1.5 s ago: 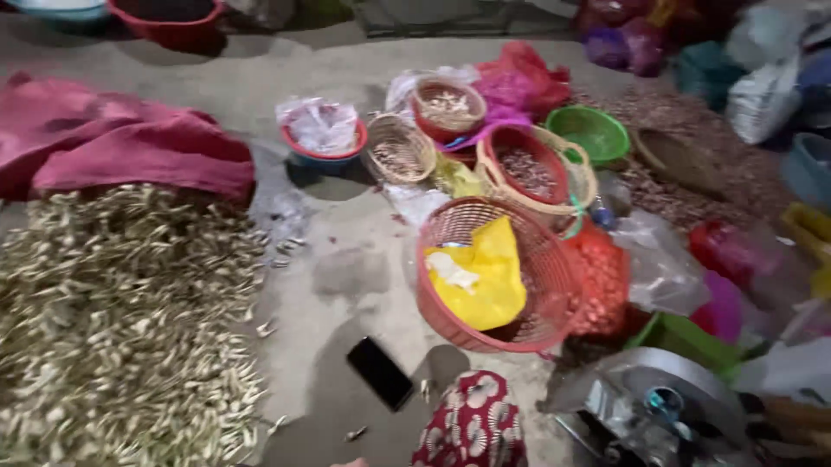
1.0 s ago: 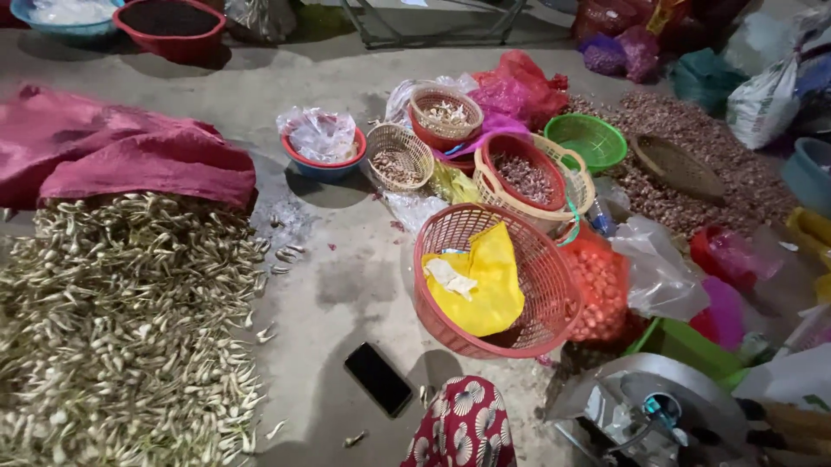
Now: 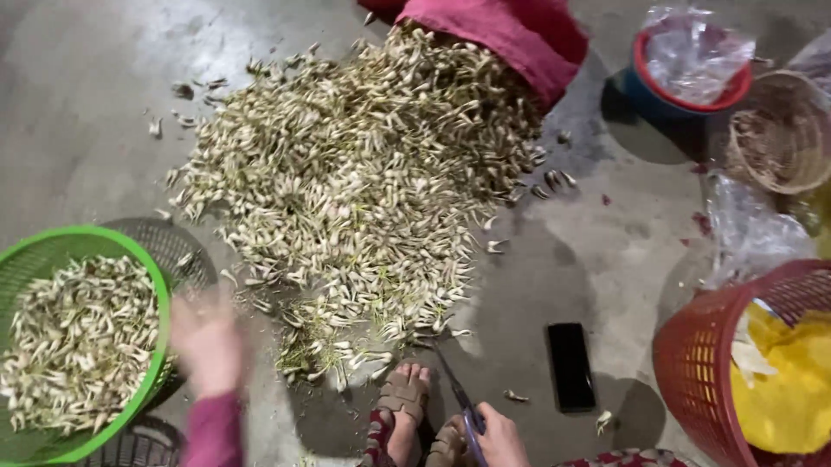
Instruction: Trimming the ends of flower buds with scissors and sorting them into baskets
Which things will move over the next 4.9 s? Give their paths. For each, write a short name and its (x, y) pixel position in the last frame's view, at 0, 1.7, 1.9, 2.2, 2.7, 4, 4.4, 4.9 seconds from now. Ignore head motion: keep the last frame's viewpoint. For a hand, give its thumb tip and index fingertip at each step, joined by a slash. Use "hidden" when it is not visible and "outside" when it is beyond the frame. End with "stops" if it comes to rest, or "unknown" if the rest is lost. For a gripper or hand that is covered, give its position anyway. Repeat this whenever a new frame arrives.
scissors with blue handles: (461, 400) hidden (498, 407) (480, 409) (442, 415) (375, 418) stops
small bunch of white buds: hidden hidden hidden hidden hidden (280, 376) (314, 386) (327, 384)
left hand: (224, 285)/(187, 289) (334, 264)/(325, 234) (312, 260)/(288, 244) (237, 335)/(219, 314) (277, 352)/(249, 322) (272, 388)/(279, 367) (306, 398)/(314, 376) (310, 390)/(317, 372)

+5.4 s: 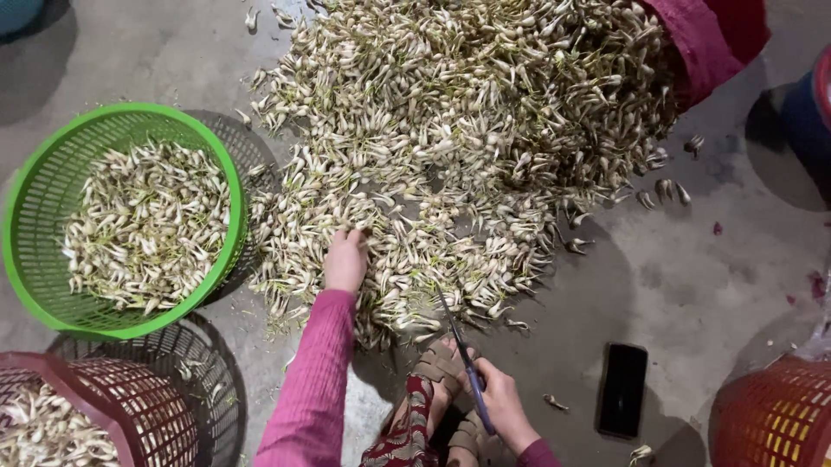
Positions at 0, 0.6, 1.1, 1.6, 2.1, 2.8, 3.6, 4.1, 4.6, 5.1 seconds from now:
scissors with blue handles: (465, 357) (451, 358) (471, 358) (465, 357) (464, 360) (456, 365) (454, 370) (455, 367) (464, 360) (444, 364)
small bunch of white buds: (406, 324) (401, 322) hidden hidden hidden (408, 339) (395, 343) (402, 340) (382, 334) (362, 327)
left hand: (363, 247)/(363, 239) (401, 332)/(404, 311) (337, 240)/(337, 237) (321, 269)/(320, 264) (338, 262)/(344, 265) (402, 326)/(415, 326) (400, 337)/(409, 338) (398, 336)/(410, 332) (333, 268)/(338, 251) (370, 318)/(377, 305)
right hand: (463, 379)/(470, 381) (448, 383)/(457, 368) (464, 378)/(479, 384) (459, 379)/(475, 384) (459, 384)/(473, 385) (452, 390)/(465, 369) (449, 393)/(465, 381) (450, 394)/(473, 393) (457, 385)/(475, 385) (440, 389)/(455, 374)

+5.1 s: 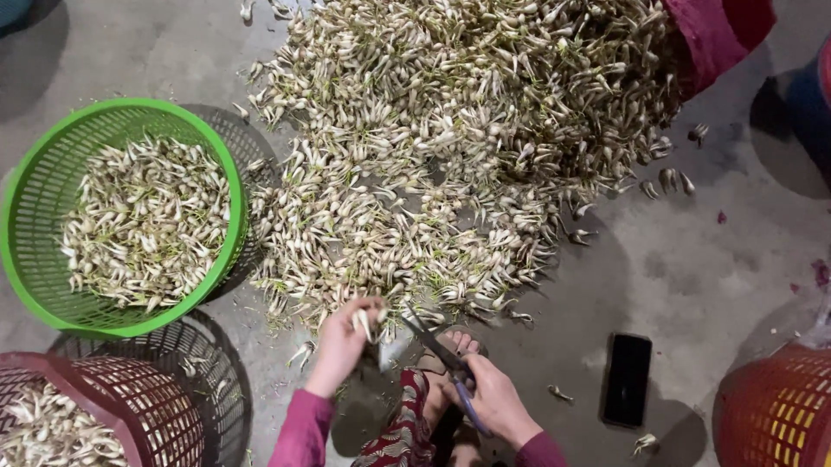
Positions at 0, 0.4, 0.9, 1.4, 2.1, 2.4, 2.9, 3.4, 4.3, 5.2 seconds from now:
scissors with blue handles: (449, 361) (445, 367) (442, 367) (466, 353) (436, 373) (428, 375) (447, 368) (453, 362) (449, 361) (422, 373)
small bunch of white buds: (367, 323) (381, 343) (364, 344) hidden hidden hidden hidden hidden hidden hidden
small bunch of white buds: hidden hidden hidden hidden (356, 315) (377, 334) hidden hidden hidden (367, 328)
left hand: (375, 314)/(382, 301) (392, 340)/(394, 327) (351, 339)/(368, 326) (114, 405)/(111, 372) (357, 325)/(361, 304) (374, 344)/(382, 325) (364, 277)/(366, 279) (372, 285)/(376, 278) (308, 259)/(308, 245) (368, 335)/(371, 319)
right hand: (445, 386)/(461, 370) (441, 394)/(469, 393) (442, 396)/(466, 390) (461, 379)/(481, 380) (434, 395)/(446, 387) (425, 393)/(432, 382) (441, 386)/(459, 393) (448, 382)/(466, 388) (447, 387)/(462, 396) (416, 395)/(437, 393)

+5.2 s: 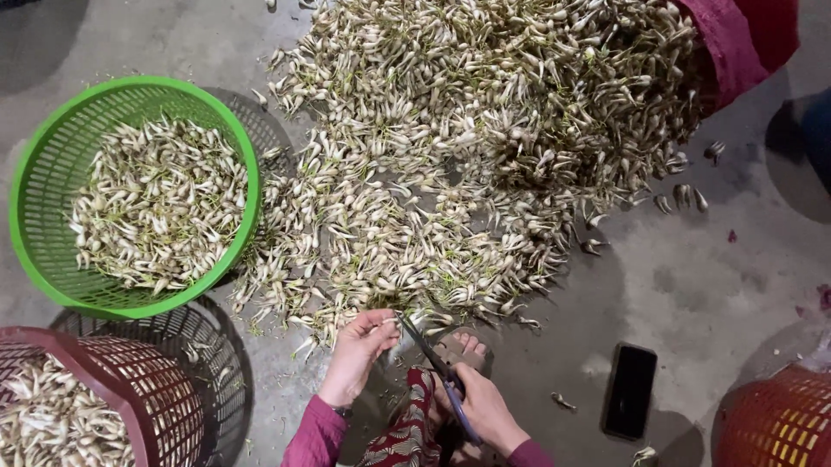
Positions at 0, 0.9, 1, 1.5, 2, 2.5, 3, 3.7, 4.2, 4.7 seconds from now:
scissors with blue handles: (440, 368) (466, 363) (462, 368) (450, 367) (456, 363) (448, 368) (436, 365) (451, 358) (450, 361) (434, 369)
small bunch of white buds: (388, 322) (382, 294) (382, 291) (409, 323) (389, 323) (369, 323) (383, 343) hidden hidden (380, 344)
left hand: (389, 329)/(392, 313) (379, 282)/(385, 270) (380, 291)/(389, 279) (408, 330)/(413, 312) (315, 301)/(321, 292) (373, 319)/(380, 311) (393, 342)/(400, 337) (306, 269)/(297, 263) (308, 276)/(307, 271) (388, 342)/(394, 342)
right hand: (435, 390)/(454, 389) (462, 382)/(475, 387) (457, 381)/(465, 382) (447, 384)/(457, 385) (452, 380)/(467, 392) (443, 387)/(457, 386) (439, 391)/(458, 389) (446, 380)/(468, 388) (446, 384)/(468, 390) (434, 392)/(446, 376)

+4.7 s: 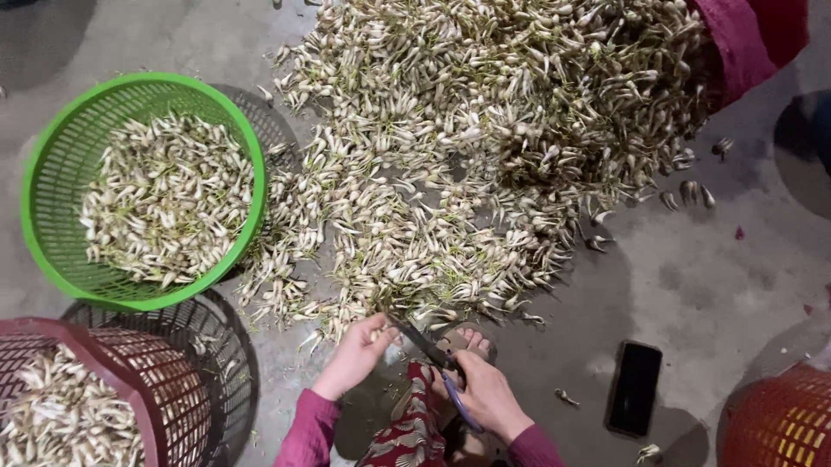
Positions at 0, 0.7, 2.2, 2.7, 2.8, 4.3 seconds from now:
scissors with blue handles: (439, 359) (510, 361) (419, 367) (427, 363) (432, 361) (416, 366)
small bunch of white buds: hidden hidden (361, 343) (346, 356) hidden (358, 346)
left hand: (394, 331)/(399, 331) (195, 366)/(206, 368) (358, 352)/(367, 334) (342, 349)/(346, 338) (324, 334)/(313, 328) (352, 356)/(355, 335)
right hand: (439, 382)/(451, 367) (520, 427)/(524, 407) (415, 390)/(441, 382) (420, 391)/(454, 380) (426, 388)/(450, 370) (410, 391)/(437, 380)

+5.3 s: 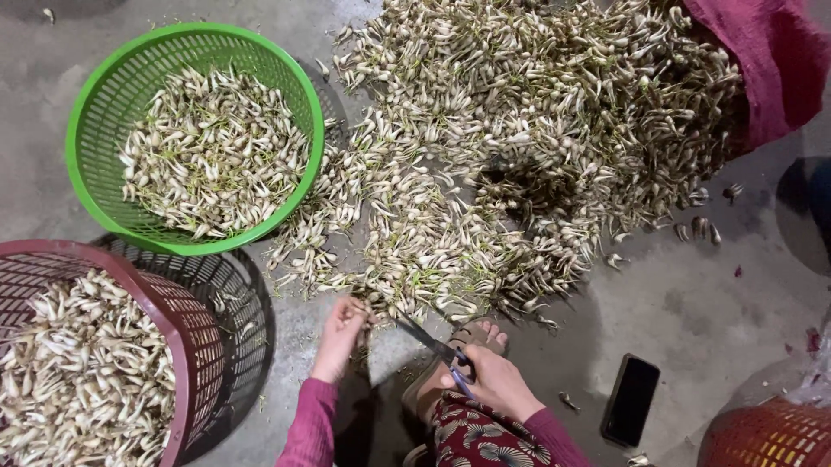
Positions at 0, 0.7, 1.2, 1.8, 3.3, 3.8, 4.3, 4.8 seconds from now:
scissors with blue handles: (448, 355) (450, 354) (463, 354) (442, 353) (492, 344) (481, 347) (476, 349) (466, 353)
small bunch of white buds: (367, 313) (389, 333) (388, 333) (387, 332) hidden hidden hidden hidden
left hand: (363, 313)/(365, 307) (390, 337)/(400, 329) (322, 296)/(318, 290) (396, 333)/(402, 334) (329, 271)/(329, 251) (372, 320)/(361, 307) (359, 314)/(358, 309) (366, 320)/(366, 312)
right hand: (442, 380)/(470, 374) (446, 380)/(473, 374) (457, 376)/(479, 371) (436, 379)/(466, 371) (486, 367)/(504, 379) (476, 370)/(495, 375) (470, 370)/(494, 377) (459, 373)/(486, 379)

